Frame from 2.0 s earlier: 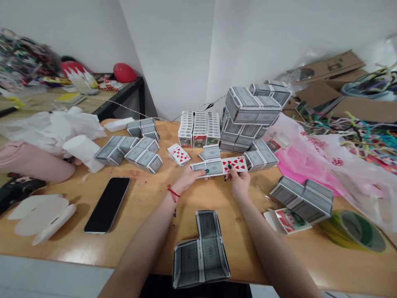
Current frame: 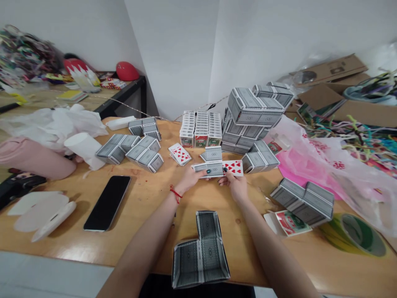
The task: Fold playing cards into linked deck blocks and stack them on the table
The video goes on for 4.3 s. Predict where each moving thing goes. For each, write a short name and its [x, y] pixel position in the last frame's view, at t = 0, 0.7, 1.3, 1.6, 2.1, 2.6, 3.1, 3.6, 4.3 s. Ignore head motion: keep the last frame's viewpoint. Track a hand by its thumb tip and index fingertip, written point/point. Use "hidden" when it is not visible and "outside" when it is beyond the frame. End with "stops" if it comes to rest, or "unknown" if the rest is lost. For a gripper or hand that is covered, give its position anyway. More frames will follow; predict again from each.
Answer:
gray interlocked folded playing cards: [210, 166] [207, 168] [201, 174] [202, 174] [203, 176] [205, 177] [203, 177] [206, 179] [208, 182]
red hearts playing card with gray back: [232, 168] [226, 170] [220, 181] [220, 180] [220, 181] [220, 182] [220, 182] [222, 179] [223, 180]
left hand: [210, 172]/[210, 169] [193, 166]/[192, 149] [198, 162]/[197, 159] [199, 162]/[197, 160] [201, 164]/[200, 162] [202, 166]/[201, 164] [202, 163]/[201, 162] [197, 163]/[196, 161] [202, 166]/[203, 167]
right hand: [225, 171]/[223, 174] [229, 169]/[230, 167] [218, 178]/[218, 180] [218, 177]/[218, 181] [218, 179]/[217, 181] [218, 178]/[218, 182] [217, 180]/[216, 183] [220, 177]/[222, 180] [221, 175]/[224, 181]

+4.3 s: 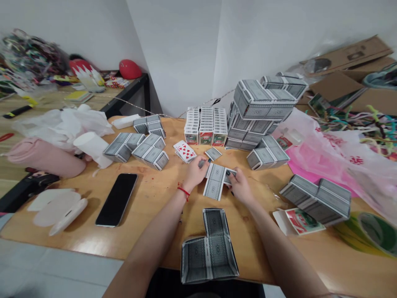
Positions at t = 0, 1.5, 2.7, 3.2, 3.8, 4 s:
gray interlocked folded playing cards: [214, 179] [216, 181] [217, 182] [216, 180] [228, 178] [230, 180]
red hearts playing card with gray back: [230, 177] [230, 178] [230, 176] [230, 175] [239, 170] [239, 170]
left hand: [208, 163]/[209, 164] [209, 164]/[209, 166] [210, 164]/[210, 165] [212, 165]/[206, 163] [223, 188]/[222, 163] [219, 186]/[224, 166]
right hand: [228, 172]/[231, 178] [228, 172]/[232, 177] [222, 175]/[230, 176] [229, 171]/[232, 178] [239, 165]/[237, 170] [239, 164]/[238, 170]

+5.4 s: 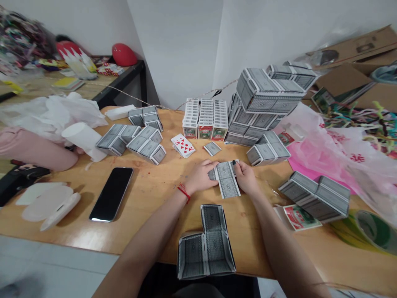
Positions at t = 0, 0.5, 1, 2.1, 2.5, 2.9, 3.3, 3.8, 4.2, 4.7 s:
gray interlocked folded playing cards: [226, 178] [228, 177] [229, 176] [232, 174] [233, 174] [234, 174] [234, 174] [234, 174] [235, 174] [223, 157]
red hearts playing card with gray back: [234, 168] [236, 167] [238, 165] [239, 164] stops
left hand: [218, 182]/[221, 165] [219, 180]/[221, 162] [221, 179]/[224, 160] [223, 177]/[226, 163] [225, 179]/[228, 164] [223, 177]/[228, 163] [223, 177]/[228, 164] [222, 178]/[228, 166] [223, 177]/[228, 165] [209, 157]/[219, 161]
right hand: [234, 163]/[233, 171] [235, 162]/[232, 167] [232, 165]/[233, 164] [241, 160]/[240, 166] [241, 161]/[241, 166] [242, 160]/[242, 165] [242, 160]/[241, 165] [241, 161]/[240, 166] [240, 160]/[240, 166] [235, 164]/[234, 167]

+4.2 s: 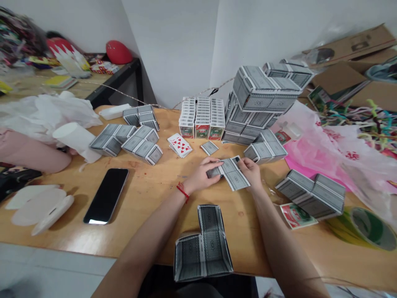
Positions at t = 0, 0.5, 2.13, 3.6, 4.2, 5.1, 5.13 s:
gray interlocked folded playing cards: [232, 173] [220, 156] [206, 149] [217, 150] [219, 148] [224, 153] [224, 153]
red hearts playing card with gray back: [236, 162] [236, 161] [205, 167] [220, 164] [222, 162] hidden hidden
left hand: [220, 177]/[226, 164] [206, 156]/[216, 160] unknown
right hand: [238, 159]/[238, 165] [232, 163]/[232, 166] [209, 162]/[210, 170] [218, 165]/[216, 169] [220, 166]/[221, 173] [217, 168]/[217, 174] [217, 169]/[216, 174]

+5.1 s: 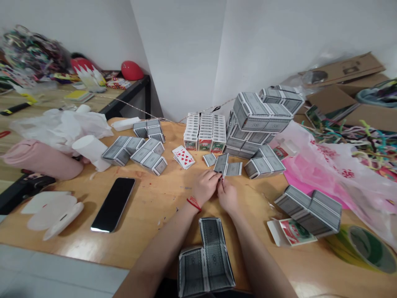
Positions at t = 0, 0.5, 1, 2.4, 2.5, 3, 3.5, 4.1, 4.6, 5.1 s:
red hearts playing card with gray back: hidden hidden [208, 174] [220, 183] stops
left hand: [218, 180]/[222, 176] [215, 174]/[219, 170] [215, 171]/[218, 172] [220, 182]/[219, 185] stops
right hand: [218, 181]/[217, 186] [216, 182]/[216, 188] [238, 168]/[233, 166] [246, 165]/[242, 167] [245, 166]/[242, 167] [249, 166]/[244, 168] [247, 167]/[243, 167] [252, 166]/[246, 168] [240, 167]/[241, 167] unknown

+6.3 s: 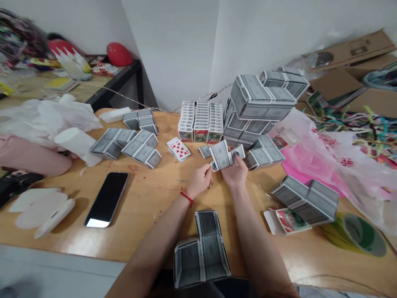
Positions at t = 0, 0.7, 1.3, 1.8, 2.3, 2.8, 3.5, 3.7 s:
gray interlocked folded playing cards: [224, 156] [210, 163] [211, 163] [213, 164] [212, 168] stops
left hand: [213, 169]/[213, 177] [198, 157]/[198, 149] [201, 159]/[204, 162] [201, 158]/[202, 158] [205, 163]/[205, 163] [204, 162]/[202, 165] [200, 157]/[199, 166] [201, 159]/[200, 166]
right hand: [238, 155]/[234, 150] [221, 160]/[224, 153] [216, 161]/[222, 156] [218, 160]/[220, 158] [217, 163]/[218, 160] stops

